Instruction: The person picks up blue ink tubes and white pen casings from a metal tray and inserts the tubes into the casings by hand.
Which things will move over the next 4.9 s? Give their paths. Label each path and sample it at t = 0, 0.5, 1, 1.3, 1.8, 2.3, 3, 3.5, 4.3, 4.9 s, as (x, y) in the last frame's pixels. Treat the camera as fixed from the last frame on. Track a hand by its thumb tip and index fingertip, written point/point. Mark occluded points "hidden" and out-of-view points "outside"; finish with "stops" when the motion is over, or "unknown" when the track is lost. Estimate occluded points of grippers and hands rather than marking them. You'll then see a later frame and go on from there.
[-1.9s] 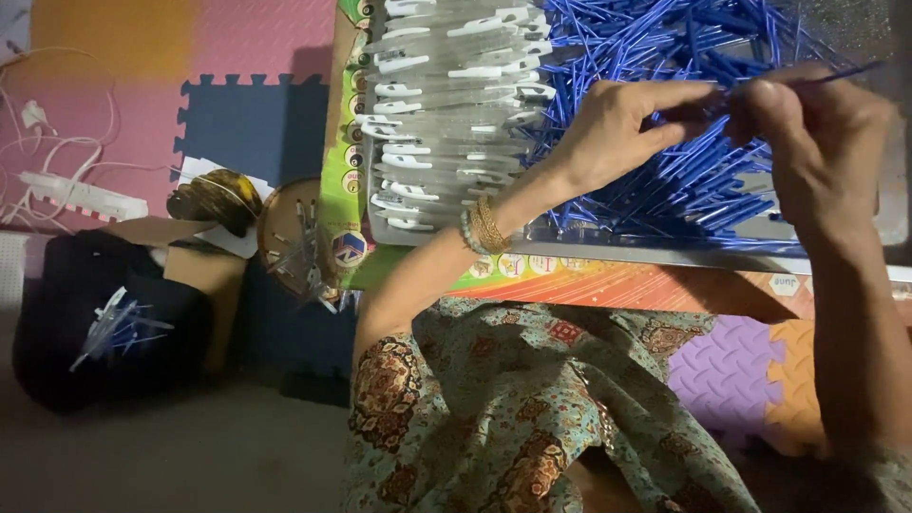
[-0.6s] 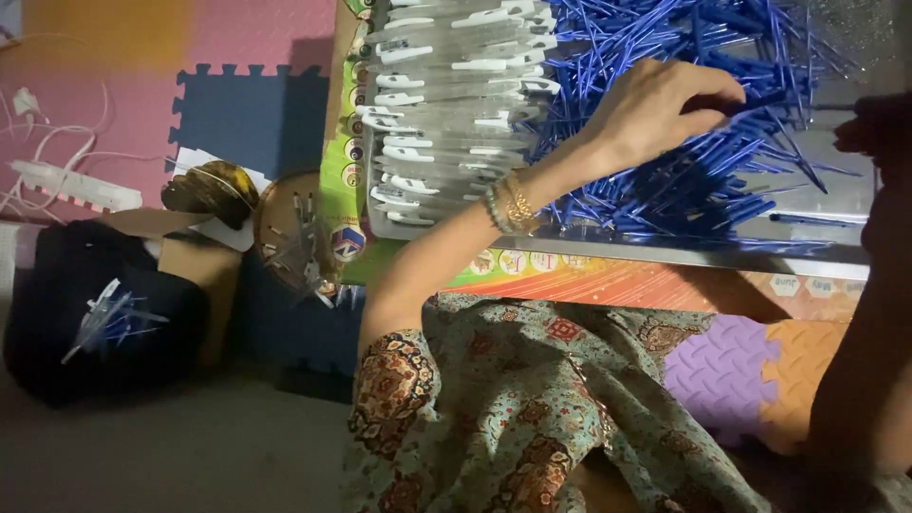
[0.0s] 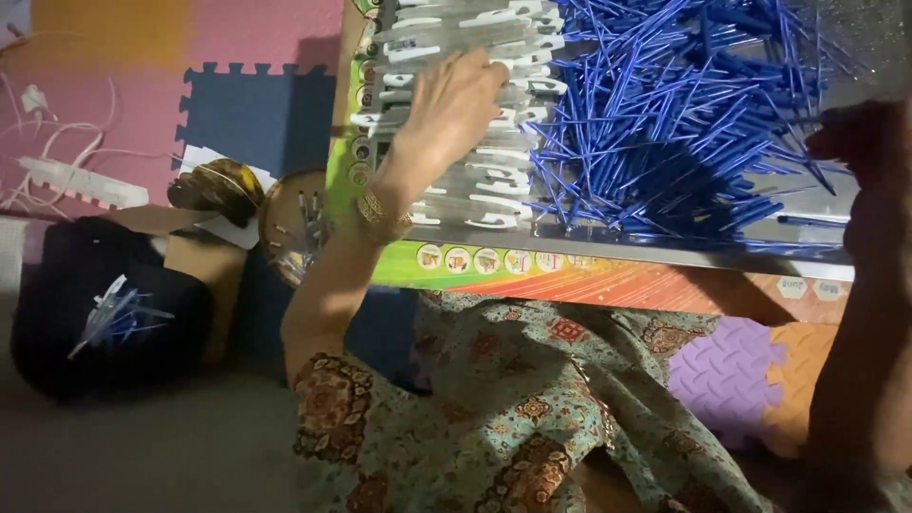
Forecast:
clear pen casing with white clip: hidden (475, 27) (558, 60) (584, 72) (732, 82) (689, 64) (669, 67) (682, 98) (663, 127) (660, 161)
thin blue ink tube: hidden hidden (814, 113) (816, 115) (746, 82) hidden hidden hidden hidden hidden
dark blue pen plunger: hidden hidden hidden hidden hidden hidden hidden (749, 117) (749, 141) (764, 149)
left hand: (466, 91)/(483, 105) (506, 57)/(510, 40) (501, 42)/(492, 28) (525, 53)/(516, 36) (651, 109)/(635, 41) (688, 109)/(692, 36) (665, 106)/(676, 37) (682, 126)/(708, 62) (686, 148)/(704, 126) (688, 197)/(703, 145)
right hand: (896, 116)/(837, 112) (848, 100)/(829, 94) (830, 105)/(803, 90) (820, 105)/(785, 94) (887, 66)/(820, 52) (753, 122)/(757, 108) (748, 176)/(735, 160) (752, 149)/(752, 129) (760, 178)/(782, 149) (839, 132)/(817, 129)

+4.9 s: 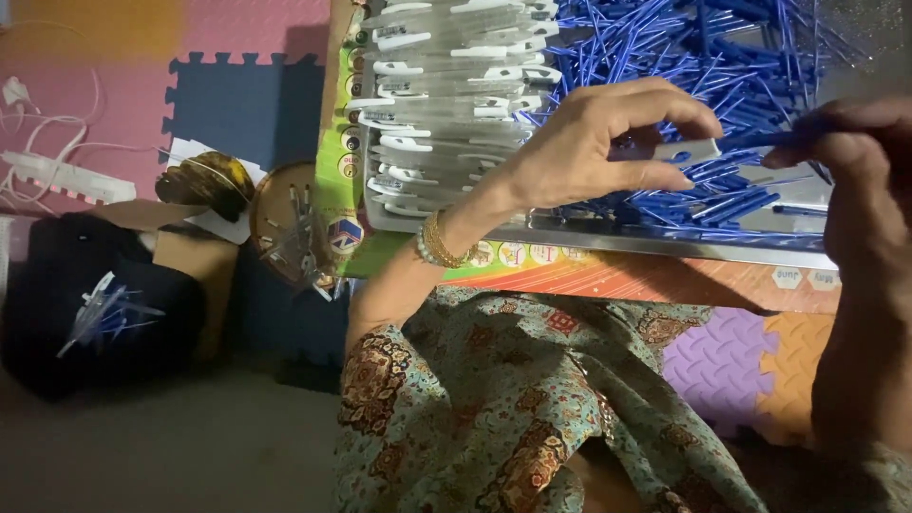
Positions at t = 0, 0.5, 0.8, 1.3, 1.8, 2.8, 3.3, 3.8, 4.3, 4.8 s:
clear pen casing with white clip: (663, 152) (668, 156) (668, 144) (677, 135) (678, 121) (680, 121) (689, 125) (668, 139) (644, 126) (640, 142)
dark blue pen plunger: (767, 140) (770, 135) (764, 128) (762, 122) (768, 114) (783, 99) (771, 108) (749, 128) (811, 108) (735, 124)
left hand: (691, 189)/(707, 136) (680, 186)/(721, 130) (683, 181)/(722, 118) (688, 163)/(709, 119) (688, 149)/(704, 109) (670, 150)/(702, 105) (680, 152)/(704, 115) (678, 165)/(716, 110) (659, 150)/(692, 99) (661, 163)/(702, 115)
right hand: (844, 122)/(821, 119) (808, 126)/(812, 100) (809, 109)/(835, 96) (775, 106)/(799, 99) (750, 109)/(769, 108) (839, 87)/(808, 86) (802, 89)/(793, 107) (773, 120)/(792, 109) (889, 77)/(854, 106) (813, 82)/(822, 88)

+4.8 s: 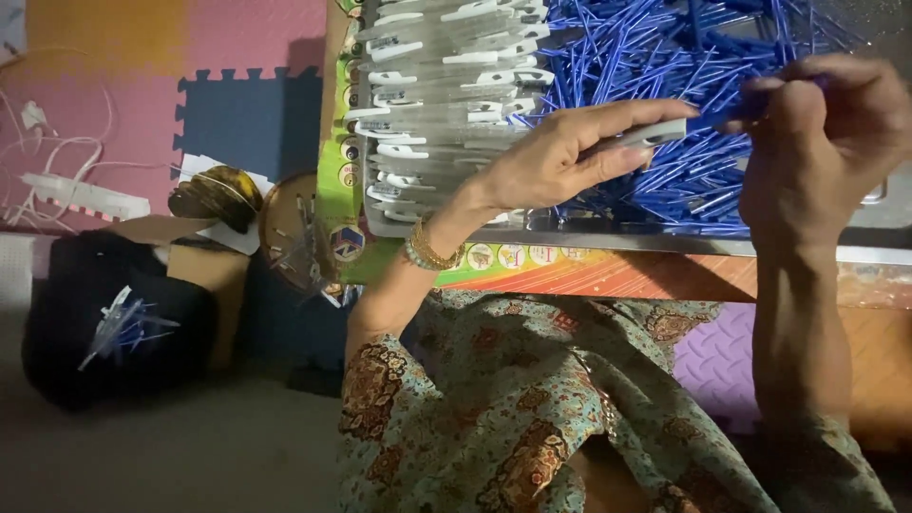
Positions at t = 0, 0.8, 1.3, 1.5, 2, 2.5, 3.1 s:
clear pen casing with white clip: (627, 138) (642, 146) (643, 130) (661, 129) (673, 137) (672, 129) (665, 124)
dark blue pen plunger: (724, 117) (711, 133) hidden hidden hidden hidden hidden
left hand: (649, 159)/(687, 109) (655, 166)/(690, 121) (654, 160)/(674, 116) (649, 147)/(682, 120) (658, 153)/(692, 134) (647, 139)/(673, 146) (650, 139)/(679, 116)
right hand: (799, 71)/(810, 77) (724, 116)/(745, 113) (719, 127)/(715, 101) (734, 105)/(717, 90) (739, 102)/(738, 107) (767, 107)/(740, 89) (747, 120)/(738, 96)

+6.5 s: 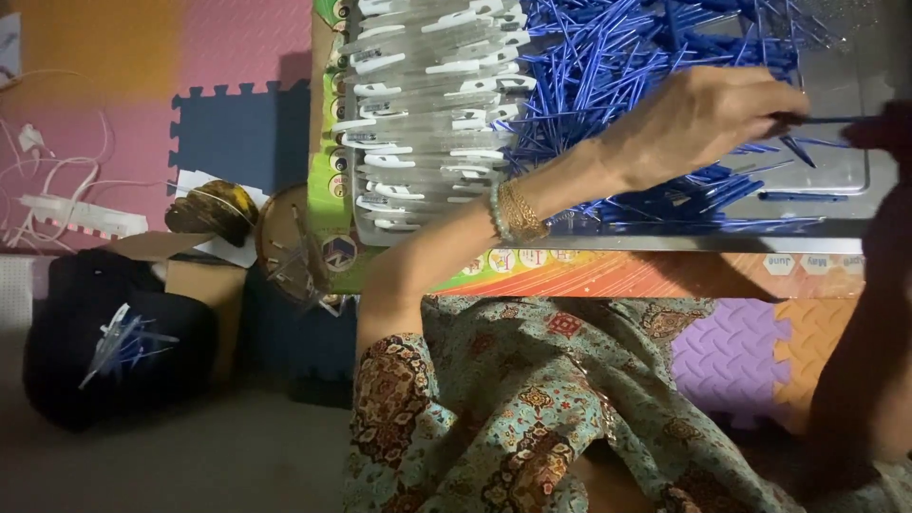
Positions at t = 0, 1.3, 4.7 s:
thin blue ink tube: (838, 121) (694, 88) (643, 150)
left hand: (766, 130)/(798, 107) (539, 108)/(537, 88) (541, 271)/(527, 231)
right hand: (906, 160)/(874, 103) (673, 89)/(673, 89) unknown

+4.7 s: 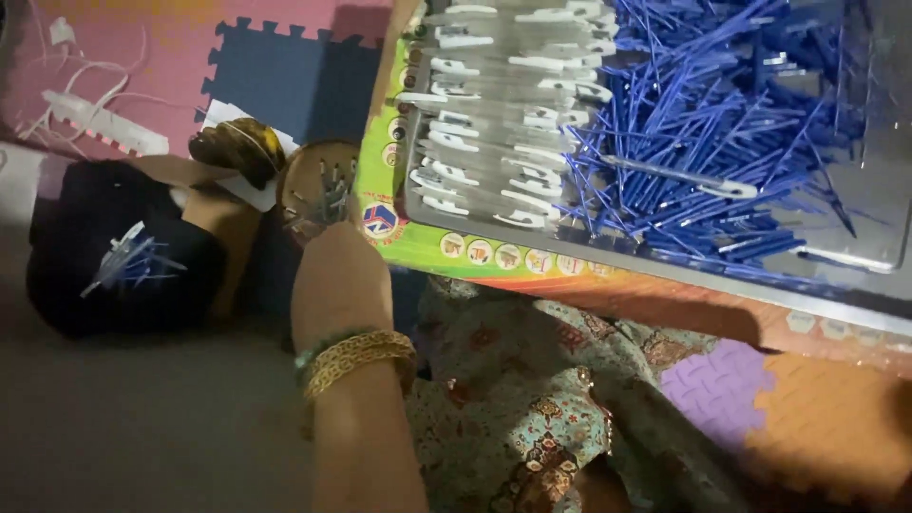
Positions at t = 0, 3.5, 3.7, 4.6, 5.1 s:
thin blue ink tube: (670, 174) (670, 174) (670, 174) (806, 165) (800, 140)
clear pen casing with white clip: (681, 177) (681, 177) (681, 177) (836, 161) (840, 128)
left hand: (554, 263)/(551, 222) (695, 155)/(708, 56) (709, 134)/(736, 75) (722, 179)/(741, 159) (683, 123)/(698, 106)

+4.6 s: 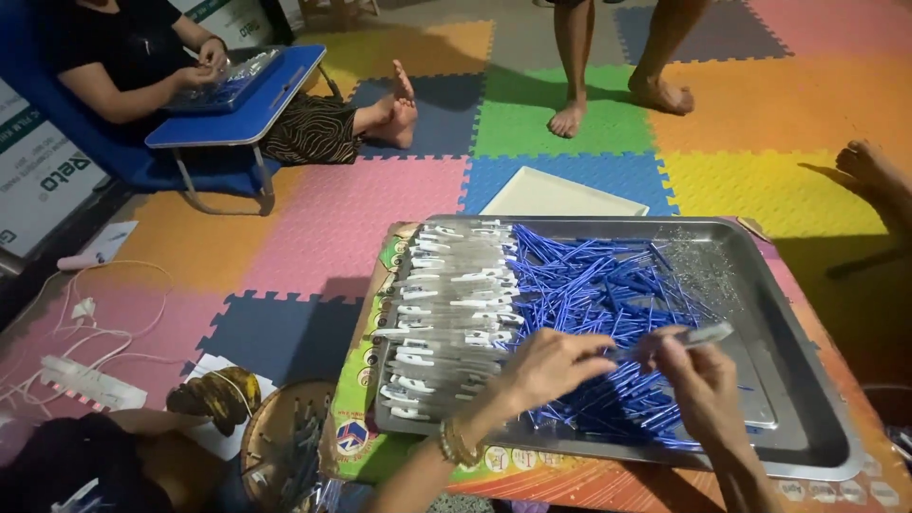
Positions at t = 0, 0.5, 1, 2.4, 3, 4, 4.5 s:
thin blue ink tube: (653, 346) (638, 331) (645, 338) (583, 347) (583, 349) (566, 347) hidden
clear pen casing with white clip: (673, 342) (660, 321) (661, 326) (584, 334) (585, 337) (572, 336) (579, 330)
left hand: (606, 368)/(615, 352) (566, 332)/(573, 320) (565, 339)/(567, 334) (587, 349)/(591, 327) (587, 347)/(591, 331) (579, 340)/(582, 319) (592, 349)/(587, 349)
right hand: (658, 344)/(642, 347) (668, 302)/(651, 308) (671, 303)/(653, 321) (672, 323)/(680, 327) (695, 317)/(701, 310) (637, 344)/(632, 334) (622, 351)/(617, 340)

